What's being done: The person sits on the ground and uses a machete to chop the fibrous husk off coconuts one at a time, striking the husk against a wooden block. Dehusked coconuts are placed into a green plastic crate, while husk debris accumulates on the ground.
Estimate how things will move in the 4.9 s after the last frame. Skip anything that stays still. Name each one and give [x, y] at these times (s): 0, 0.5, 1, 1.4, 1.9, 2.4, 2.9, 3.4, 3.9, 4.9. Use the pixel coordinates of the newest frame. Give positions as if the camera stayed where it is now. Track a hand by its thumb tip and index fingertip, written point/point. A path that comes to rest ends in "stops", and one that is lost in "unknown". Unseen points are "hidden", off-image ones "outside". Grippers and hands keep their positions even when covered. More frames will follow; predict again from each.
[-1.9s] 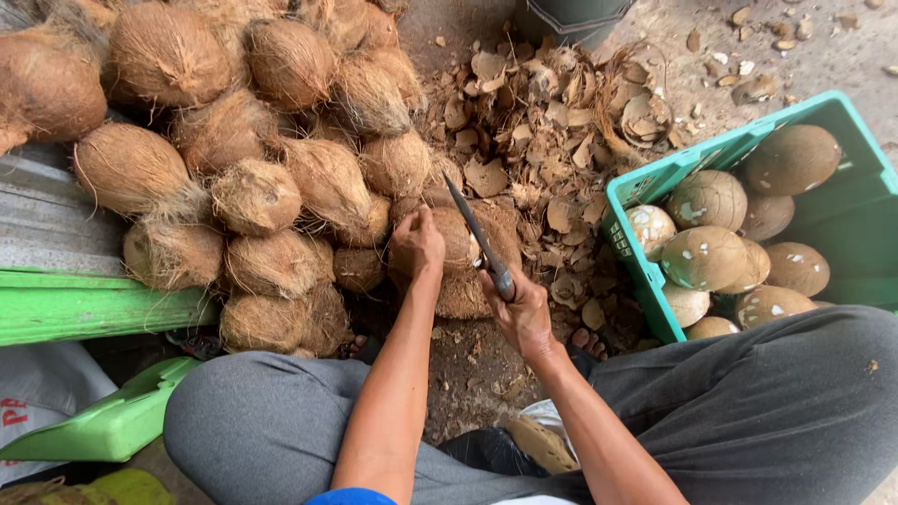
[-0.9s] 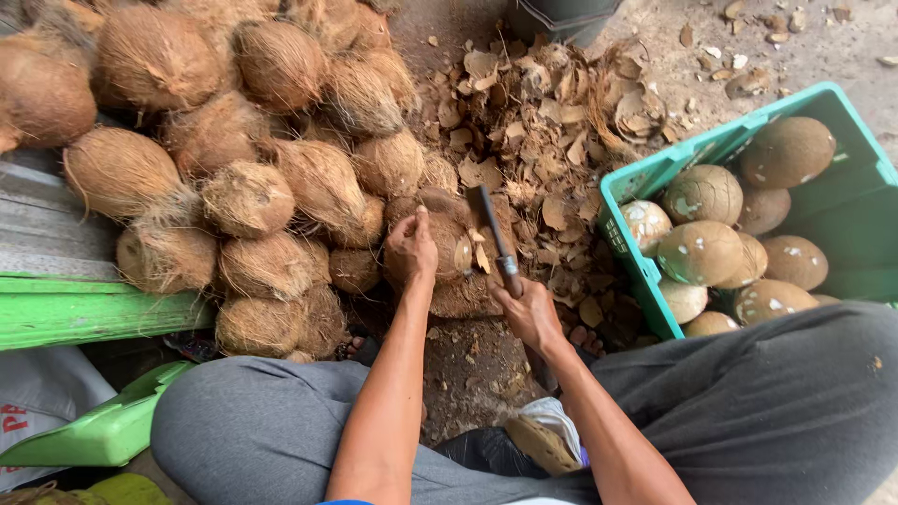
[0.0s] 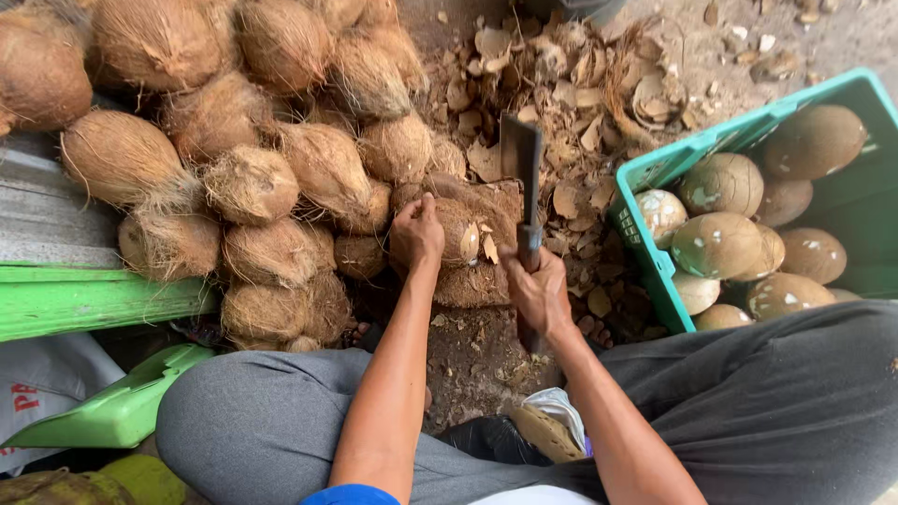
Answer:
machete with dark wooden handle: [529, 224] [503, 249] [507, 244] [506, 242] [515, 241] [498, 253] [490, 244] [518, 232] stops
right hand: [506, 263]/[511, 279] [494, 276]/[494, 286] [494, 266]/[500, 286] [495, 272]/[502, 284] [502, 275]/[509, 288] [494, 278]/[500, 297] [490, 271]/[504, 287] [507, 263]/[518, 279] [502, 274]/[507, 288] [500, 273]/[513, 296]

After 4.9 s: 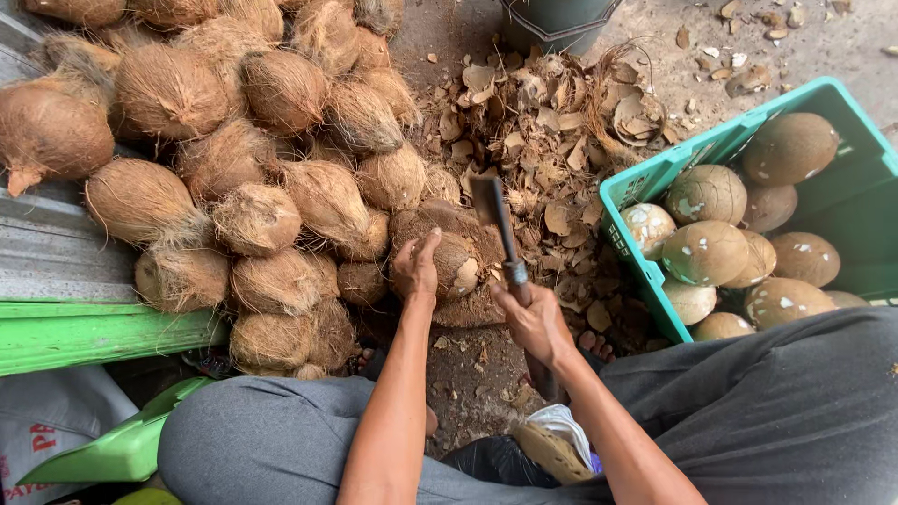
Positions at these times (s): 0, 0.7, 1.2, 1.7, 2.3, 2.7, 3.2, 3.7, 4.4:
machete with dark wooden handle: [512, 261] [492, 282] [500, 275] [508, 276] [502, 283] [499, 284] [515, 262] [497, 281] [504, 277]
left hand: [435, 235]/[430, 247] [431, 233]/[430, 253] [427, 235]/[426, 246] [424, 235]/[427, 245] [422, 231]/[426, 238] [423, 236]/[425, 246] [441, 237]/[407, 240] [430, 237]/[397, 241] [446, 245]/[400, 248]
right hand: [497, 296]/[512, 318] [493, 312]/[506, 328] [498, 309]/[516, 324] [495, 296]/[504, 318] [495, 312]/[509, 324] [495, 318]/[507, 330] [501, 297]/[506, 314] [499, 314]/[514, 328] [510, 311]/[514, 313]

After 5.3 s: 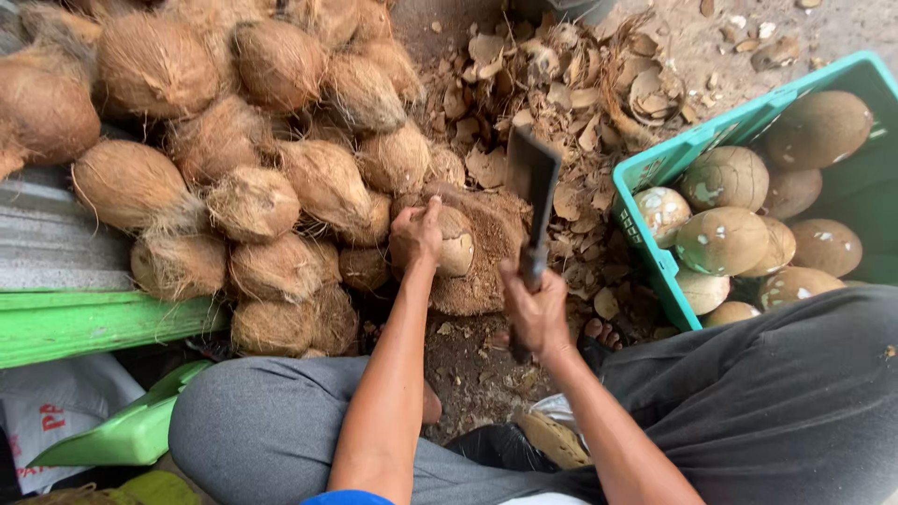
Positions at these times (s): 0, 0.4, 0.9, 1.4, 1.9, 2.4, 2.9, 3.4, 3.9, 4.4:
machete with dark wooden handle: [535, 245] [529, 254] [502, 260] [495, 265] [503, 251] [509, 266] [498, 261] [505, 254] [500, 263] [504, 266]
right hand: [501, 273]/[509, 296] [493, 273]/[501, 300] [487, 288]/[495, 303] [486, 297]/[503, 318] [493, 288]/[513, 300] [494, 294]/[497, 306] [487, 290]/[503, 308] [489, 280]/[508, 303] [496, 290]/[515, 311] [495, 291]/[516, 295]

